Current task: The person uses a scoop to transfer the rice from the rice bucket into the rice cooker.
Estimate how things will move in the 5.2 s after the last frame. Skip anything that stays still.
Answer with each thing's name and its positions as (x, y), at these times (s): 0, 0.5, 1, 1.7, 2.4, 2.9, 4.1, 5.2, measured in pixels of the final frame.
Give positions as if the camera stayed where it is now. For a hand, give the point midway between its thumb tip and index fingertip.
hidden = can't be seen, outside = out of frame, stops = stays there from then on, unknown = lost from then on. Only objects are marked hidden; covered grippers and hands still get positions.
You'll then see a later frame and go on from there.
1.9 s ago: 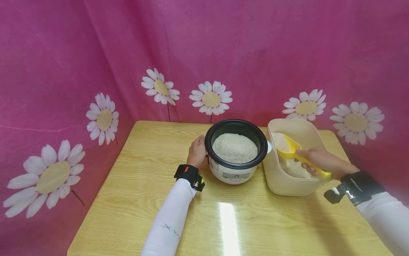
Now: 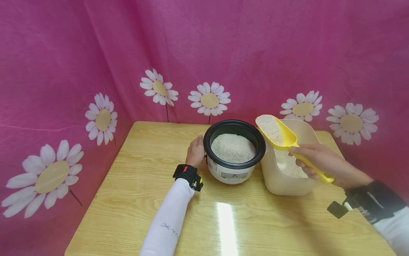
yellow plastic scoop: (286, 140) (269, 142) (260, 143) (256, 141) (255, 138) (276, 132) (307, 156) (302, 171)
right hand: (290, 153) (274, 156) (265, 157) (262, 153) (267, 152) (285, 145) (313, 166) (306, 171)

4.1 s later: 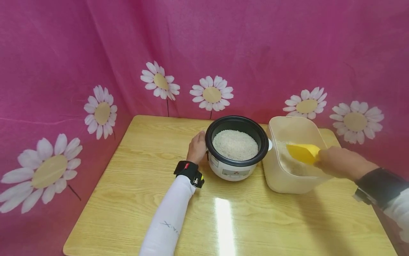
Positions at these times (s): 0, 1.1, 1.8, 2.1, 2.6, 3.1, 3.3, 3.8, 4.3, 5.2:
yellow plastic scoop: (311, 154) (305, 170) (296, 168) (292, 165) (286, 159) (285, 157) (285, 154) (285, 153) (289, 148) (302, 144)
right hand: (316, 165) (310, 170) (298, 169) (294, 166) (286, 163) (284, 161) (284, 159) (284, 156) (288, 153) (303, 149)

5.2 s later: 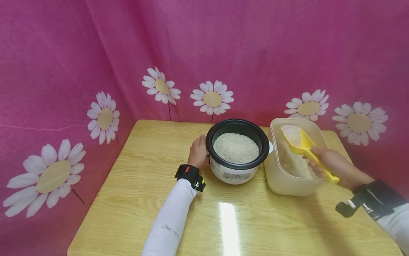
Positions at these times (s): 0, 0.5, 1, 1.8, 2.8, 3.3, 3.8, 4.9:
yellow plastic scoop: (304, 146) (308, 145) (306, 140) (275, 139) (268, 133) (261, 133) (256, 134) (300, 138)
right hand: (304, 151) (308, 152) (306, 148) (280, 147) (274, 145) (272, 146) (266, 146) (307, 155)

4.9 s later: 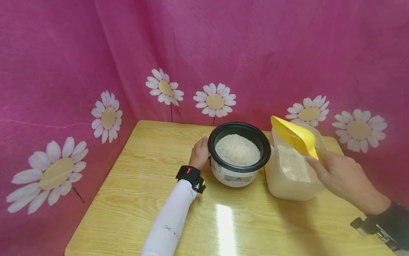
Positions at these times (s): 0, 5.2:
yellow plastic scoop: (302, 142) (333, 224)
left hand: (210, 138) (193, 135)
right hand: (309, 159) (357, 227)

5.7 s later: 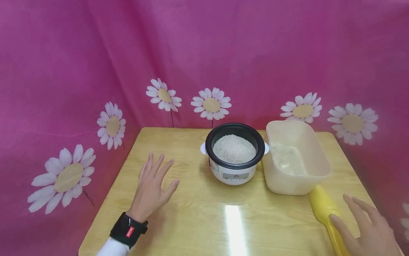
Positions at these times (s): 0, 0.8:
left hand: (180, 169) (178, 202)
right hand: (336, 201) (333, 212)

